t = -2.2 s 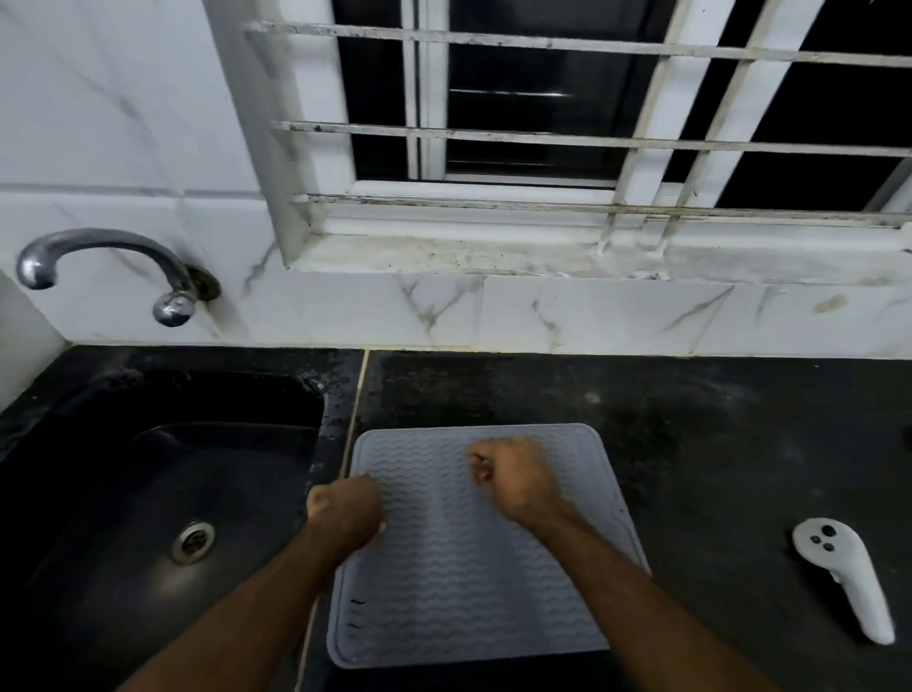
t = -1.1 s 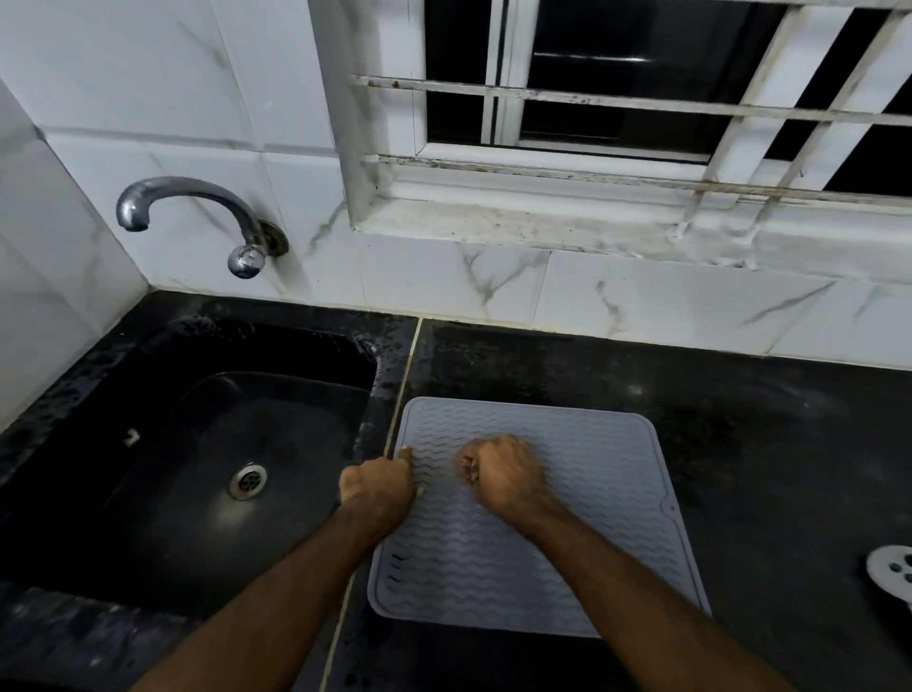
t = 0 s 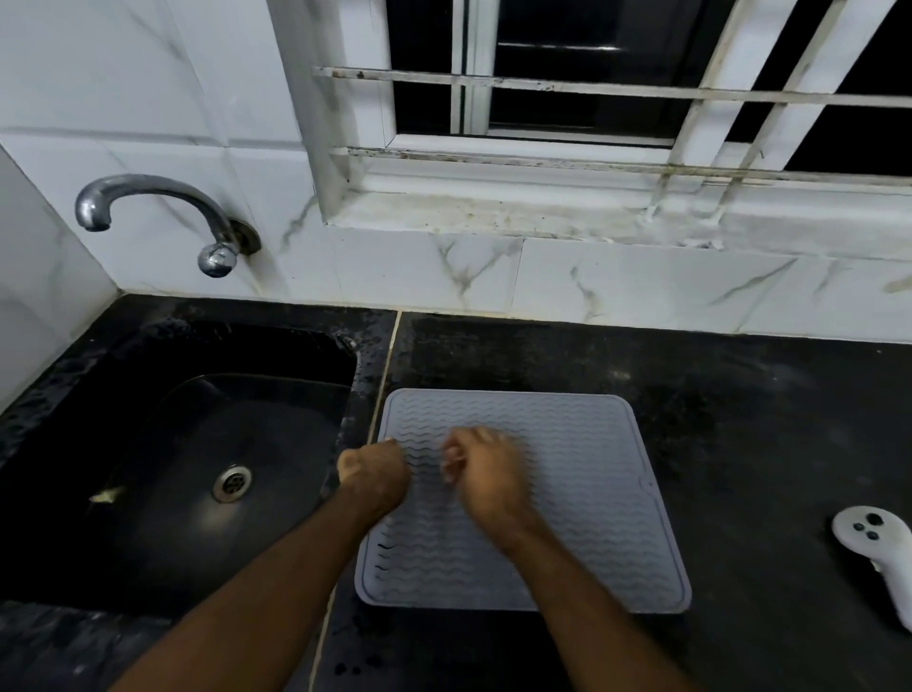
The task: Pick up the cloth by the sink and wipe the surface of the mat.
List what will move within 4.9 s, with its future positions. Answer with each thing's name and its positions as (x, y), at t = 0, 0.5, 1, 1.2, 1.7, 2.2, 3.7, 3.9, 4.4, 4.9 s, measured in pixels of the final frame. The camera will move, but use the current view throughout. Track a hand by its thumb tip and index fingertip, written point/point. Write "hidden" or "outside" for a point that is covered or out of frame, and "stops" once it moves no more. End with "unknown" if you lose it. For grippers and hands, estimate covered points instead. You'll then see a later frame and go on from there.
red-brown checked cloth: (453, 459) (501, 465) (512, 483) (472, 488) (609, 479) (569, 481) (435, 501) (474, 506) (461, 507) (491, 495)
left hand: (394, 471)/(391, 455) (394, 462)/(387, 439) (396, 464)/(390, 448) (394, 460)/(390, 450) (403, 463)/(395, 451) (404, 462)/(396, 451) (396, 525)/(388, 451) (405, 522)/(391, 440) (449, 579)/(395, 483) (461, 574)/(396, 483)
right hand: (460, 461)/(449, 442) (507, 464)/(501, 441) (508, 456)/(502, 446) (466, 464)/(474, 438) (616, 439)/(619, 432) (572, 455)/(578, 439) (429, 483)/(428, 448) (461, 479)/(460, 458) (451, 483)/(439, 464) (484, 483)/(479, 484)

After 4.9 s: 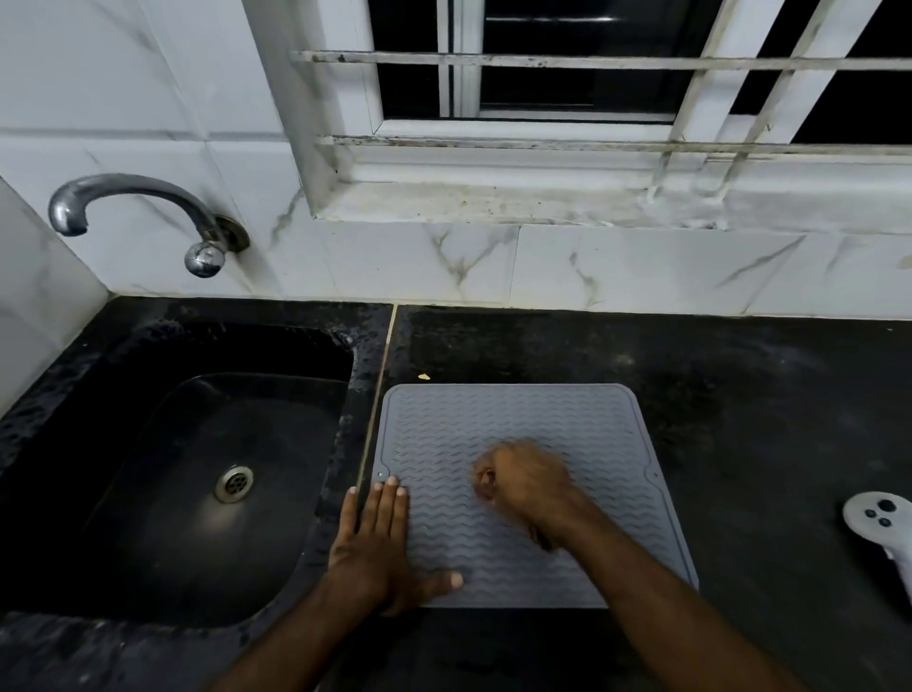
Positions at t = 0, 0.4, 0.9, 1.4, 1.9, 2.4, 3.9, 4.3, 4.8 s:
red-brown checked cloth: (493, 491) (472, 499) (471, 496) (549, 480) (607, 488) (625, 502) (460, 535) (444, 529) (441, 523)
left hand: (464, 573)/(396, 481) (464, 567)/(395, 484) (462, 566)/(396, 483) (461, 567)/(397, 483) (464, 568)/(396, 483) (464, 567)/(397, 483) (433, 568)/(414, 498) (426, 569)/(402, 502) (427, 569)/(396, 497)
right hand: (485, 479)/(480, 480) (464, 497)/(448, 481) (460, 491)/(441, 470) (536, 473)/(523, 457) (605, 482)/(587, 470) (625, 486)/(612, 462) (465, 528)/(429, 502) (438, 525)/(415, 505) (434, 516)/(415, 493)

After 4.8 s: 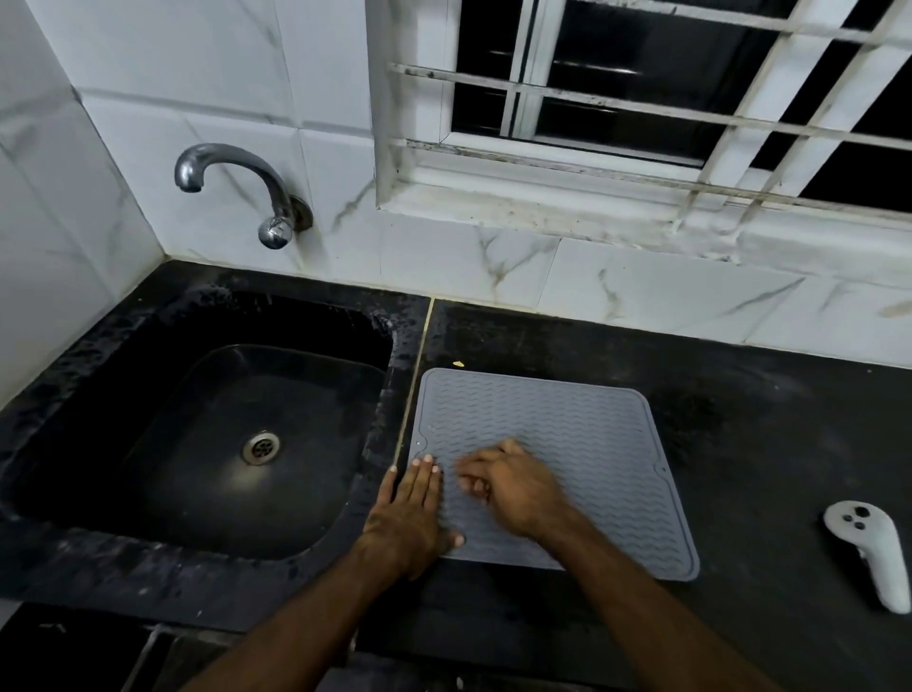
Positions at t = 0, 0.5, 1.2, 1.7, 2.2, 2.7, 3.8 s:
red-brown checked cloth: (477, 488) (479, 488) (485, 499) (597, 500) (500, 513) (489, 517) (503, 522)
right hand: (472, 480)/(454, 460) (468, 483)/(453, 463) (473, 493)/(459, 468) (587, 491)/(583, 498) (489, 518)/(460, 496) (484, 520)/(453, 498) (493, 529)/(466, 518)

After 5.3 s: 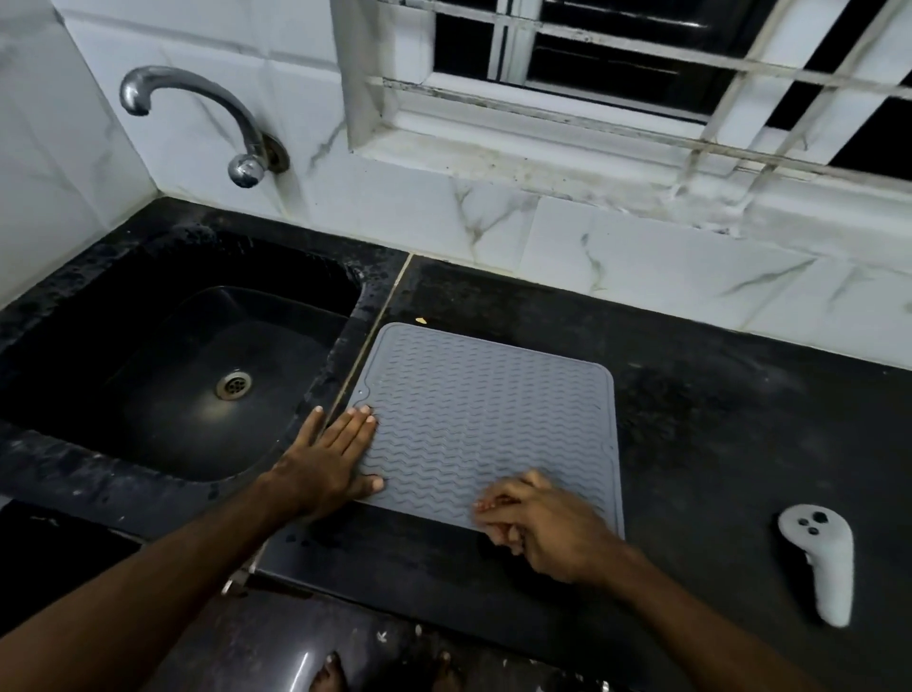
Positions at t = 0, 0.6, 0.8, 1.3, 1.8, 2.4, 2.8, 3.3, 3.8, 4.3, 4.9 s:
red-brown checked cloth: (510, 535) (623, 551) (588, 516) (528, 476) (502, 483) (516, 506) (505, 473) (429, 453) (477, 416) (391, 389) (375, 378)
left hand: (382, 476)/(369, 412) (387, 477)/(374, 411) (403, 471)/(391, 403) (468, 491)/(469, 414) (468, 490)/(467, 414) (469, 486)/(463, 412) (429, 436)/(435, 388) (391, 429)/(398, 393) (389, 398)/(390, 392) (398, 425)/(397, 408) (381, 430)/(396, 391)
right hand: (511, 534)/(474, 513) (611, 544)/(580, 530) (579, 507)/(551, 488) (519, 467)/(501, 441) (493, 473)/(479, 455) (508, 483)/(495, 461) (499, 450)/(493, 432) (423, 447)/(416, 431) (470, 389)/(465, 392) (392, 388)/(369, 377) (380, 374)/(361, 366)

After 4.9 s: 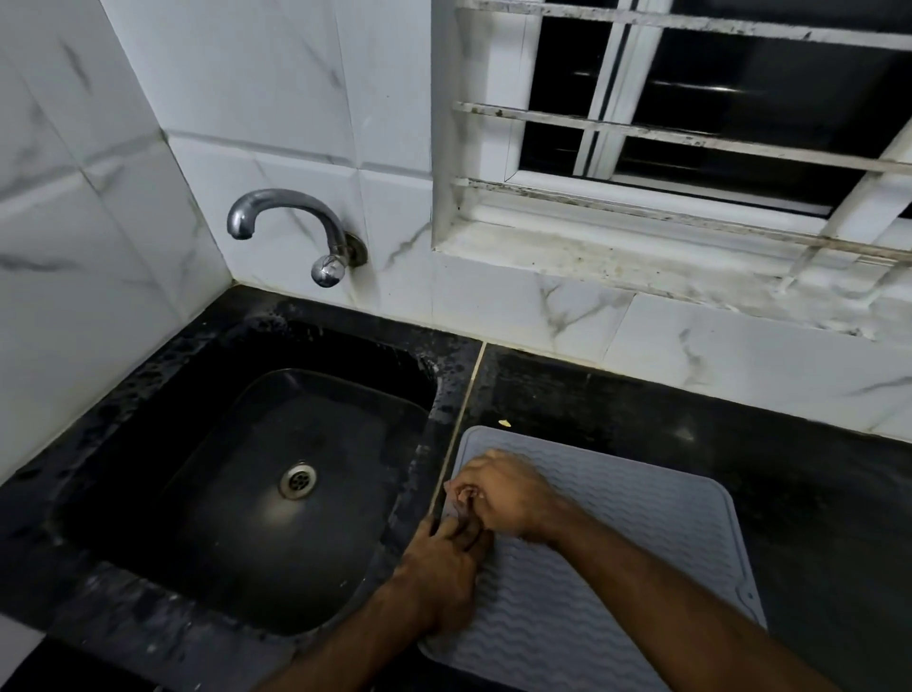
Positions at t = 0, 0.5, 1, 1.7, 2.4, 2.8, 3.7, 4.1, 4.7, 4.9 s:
red-brown checked cloth: (467, 502) (471, 455) (509, 459) (508, 434) (508, 450) (573, 462) (633, 467) (632, 468) (722, 527) (726, 530)
left hand: (480, 571)/(489, 516) (473, 549)/(470, 532) (478, 539)/(472, 530) (494, 482)/(484, 473) (498, 464)/(492, 443) (492, 472)/(484, 443) (544, 473)/(537, 430) (605, 500)/(607, 450) (663, 521)/(675, 469) (683, 532)/(705, 474)
right hand: (473, 499)/(449, 486) (468, 461)/(452, 450) (485, 431)/(469, 426) (508, 439)/(491, 415) (514, 445)/(495, 428) (574, 461)/(553, 445) (636, 459)/(621, 458) (632, 466)/(626, 455) (717, 464)/(717, 480) (726, 476)/(724, 485)

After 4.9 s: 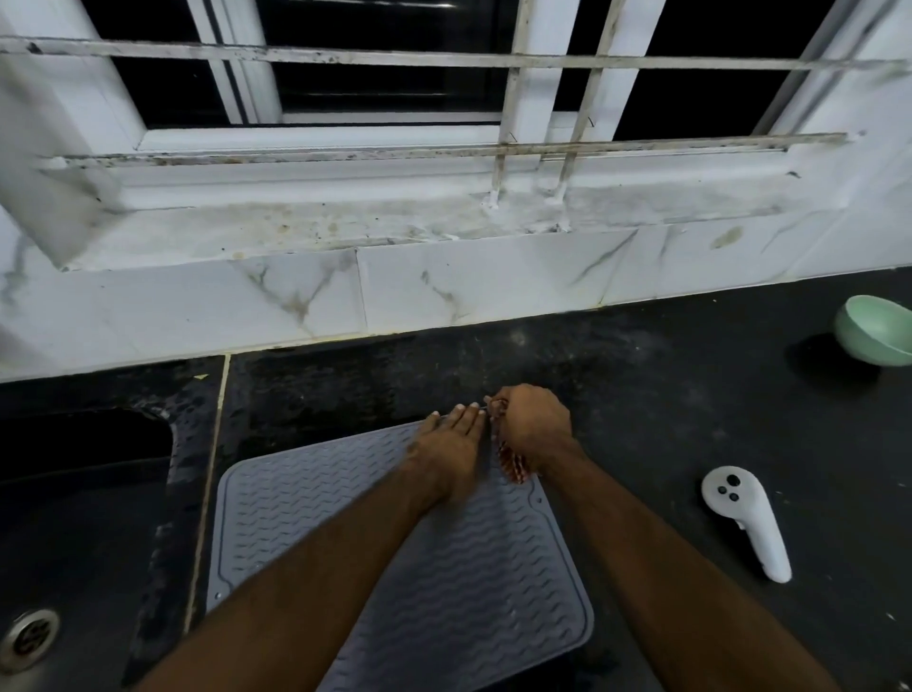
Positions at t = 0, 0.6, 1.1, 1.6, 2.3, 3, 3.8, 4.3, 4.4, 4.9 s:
red-brown checked cloth: (509, 449) (526, 485) (534, 513) (560, 592) (576, 644) outside outside (498, 671) (464, 682) (460, 678)
left hand: (476, 470)/(482, 404) (483, 471)/(491, 409) (475, 484)/(492, 411) (479, 469)/(494, 412) (522, 503)/(517, 440) (546, 537)/(526, 450) (582, 611)/(585, 511) (569, 614)/(564, 527) (571, 614)/(565, 524) (497, 645)/(544, 580)
right hand: (495, 401)/(498, 408) (509, 427)/(514, 434) (515, 459)/(520, 454) (545, 539)/(542, 512) (564, 585)/(563, 577) (580, 620)/(583, 609) (572, 667)/(582, 648) (512, 668)/(528, 638) (466, 686)/(483, 665) outside/(484, 663)

